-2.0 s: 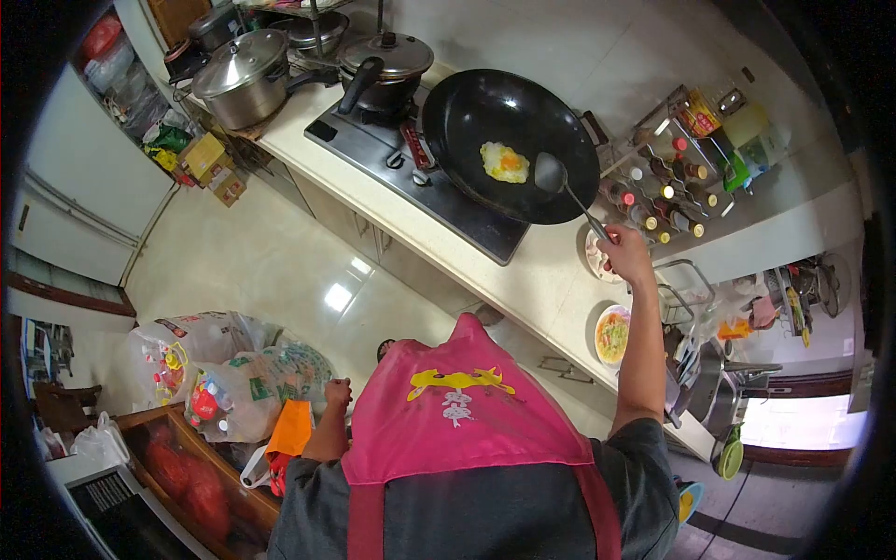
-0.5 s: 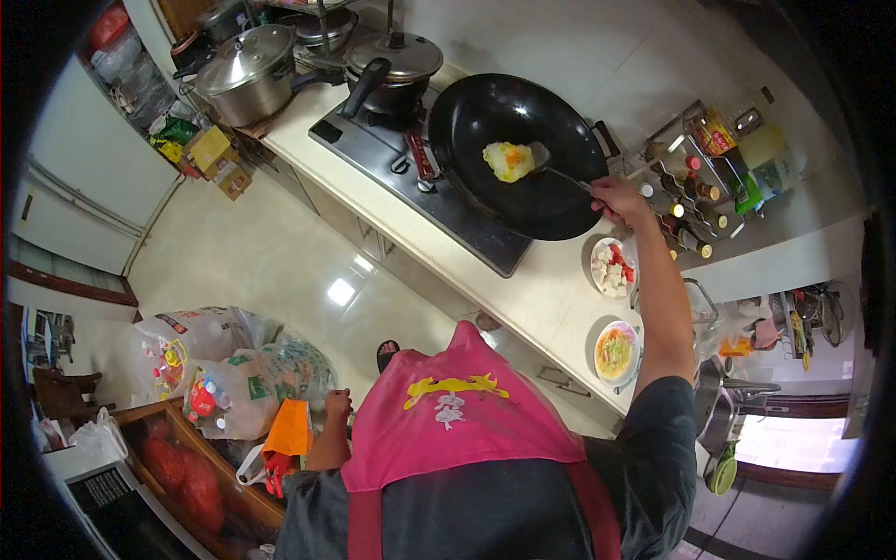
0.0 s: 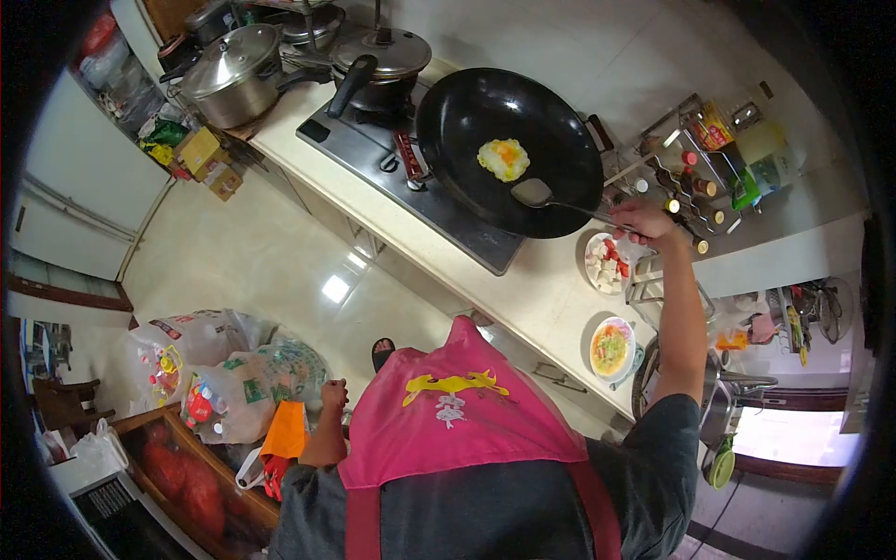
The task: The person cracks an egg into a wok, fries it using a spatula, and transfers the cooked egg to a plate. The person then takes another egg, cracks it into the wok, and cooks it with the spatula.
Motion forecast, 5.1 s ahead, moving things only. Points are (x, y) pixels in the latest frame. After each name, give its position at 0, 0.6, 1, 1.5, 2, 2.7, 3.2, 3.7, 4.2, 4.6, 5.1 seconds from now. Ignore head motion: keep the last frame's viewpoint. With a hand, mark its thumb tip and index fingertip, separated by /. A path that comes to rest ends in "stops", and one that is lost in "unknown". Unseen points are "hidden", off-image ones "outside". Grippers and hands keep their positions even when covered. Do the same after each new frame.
metal spatula: (564, 206) (510, 157) (560, 188) (528, 188) (535, 214) (543, 234) stops
fried egg: (503, 160) (473, 125) (527, 161) (495, 167) (505, 168) stops
left hand: (344, 379)/(343, 383) (340, 386)/(339, 390) (337, 379)/(336, 383) (323, 376)/(323, 378) (315, 373)/(316, 375) (323, 374)/(324, 376) (334, 363)/(333, 368) stops
right hand: (616, 217)/(611, 215) (547, 182)/(542, 175) (589, 209)/(587, 203) (549, 253)/(547, 224) (552, 293)/(556, 264) (556, 309)/(564, 280) (549, 311)/(559, 289) (548, 309)/(559, 292) unknown

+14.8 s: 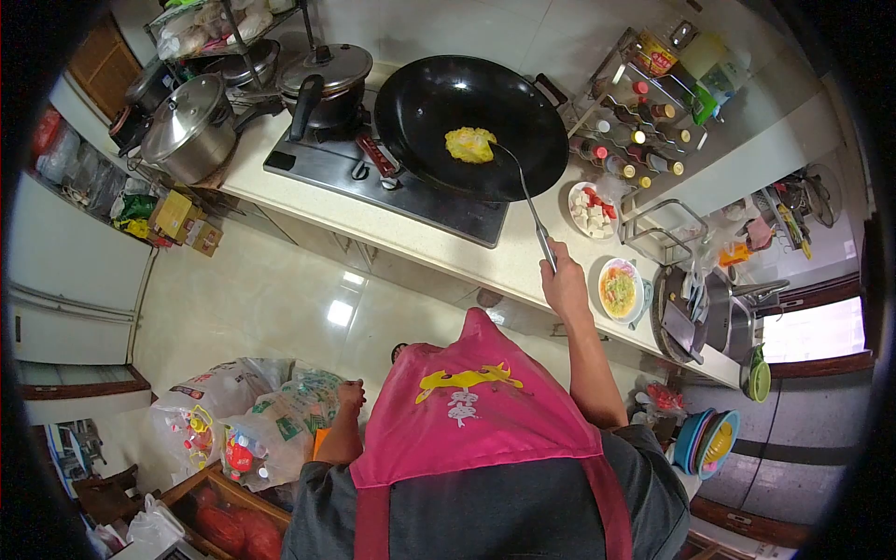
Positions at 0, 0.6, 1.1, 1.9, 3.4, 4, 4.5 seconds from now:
metal spatula: (526, 195) (526, 194) (528, 157) (528, 148) (507, 163) (532, 146) (512, 132)
right hand: (547, 264)/(552, 244) (546, 260)/(553, 240) (548, 205)/(555, 189) (553, 197)/(558, 177) (545, 201)/(539, 178) (555, 183)/(554, 163) (543, 176)/(546, 157)

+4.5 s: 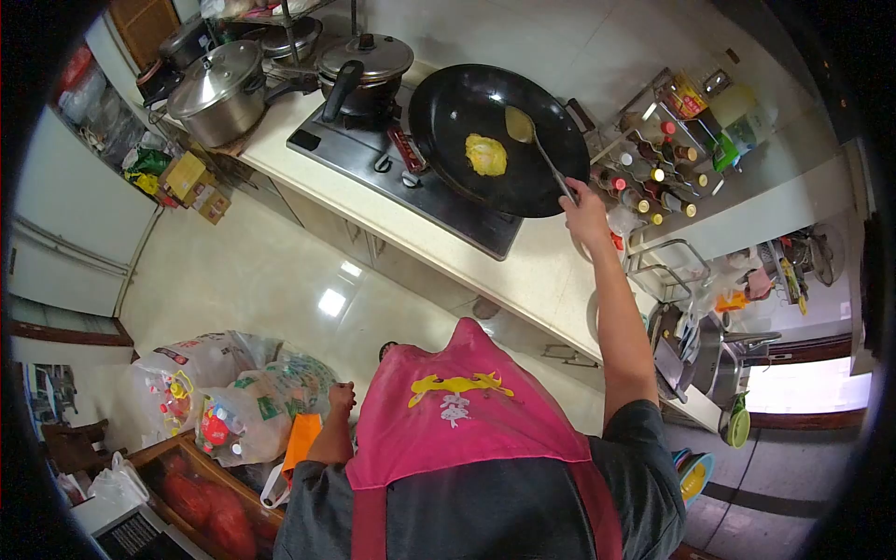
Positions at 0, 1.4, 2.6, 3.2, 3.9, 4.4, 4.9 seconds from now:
metal spatula: (542, 151) (542, 180) (552, 189) (520, 155) (525, 129) (514, 126) (509, 127)
fried egg: (486, 154) (444, 134) (493, 151) (460, 145) (493, 113) (472, 117) (471, 117)
right hand: (564, 198)/(569, 181) (573, 206)/(571, 191) (599, 201)/(592, 195) (556, 181)/(553, 174) (548, 136)/(545, 135) (547, 125)/(548, 134) (545, 125)/(548, 132)

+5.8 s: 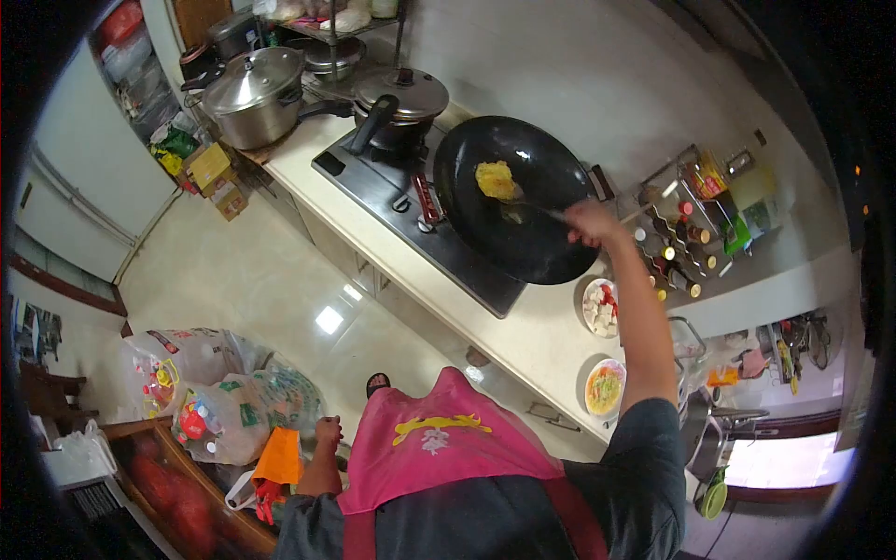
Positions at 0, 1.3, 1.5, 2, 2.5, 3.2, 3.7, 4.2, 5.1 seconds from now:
metal spatula: (532, 206) (635, 347) (655, 416) (647, 425) (667, 417) (594, 301) (600, 289) (581, 264) (626, 243)
fried egg: (494, 179) (619, 278) (654, 369) (619, 384) stops
left hand: (339, 415)/(338, 420) (336, 379)/(332, 381) (368, 390)/(364, 393) (435, 441)/(427, 440) (421, 437)/(414, 436) (375, 523)/(368, 519) unknown
right hand: (565, 219)/(565, 220) (635, 421)/(638, 405) (646, 468)/(650, 458) (644, 465)/(650, 453) (661, 465)/(669, 452) (610, 358)/(597, 349) (586, 332)/(582, 331) (589, 317)/(583, 313) (623, 302)/(632, 281)

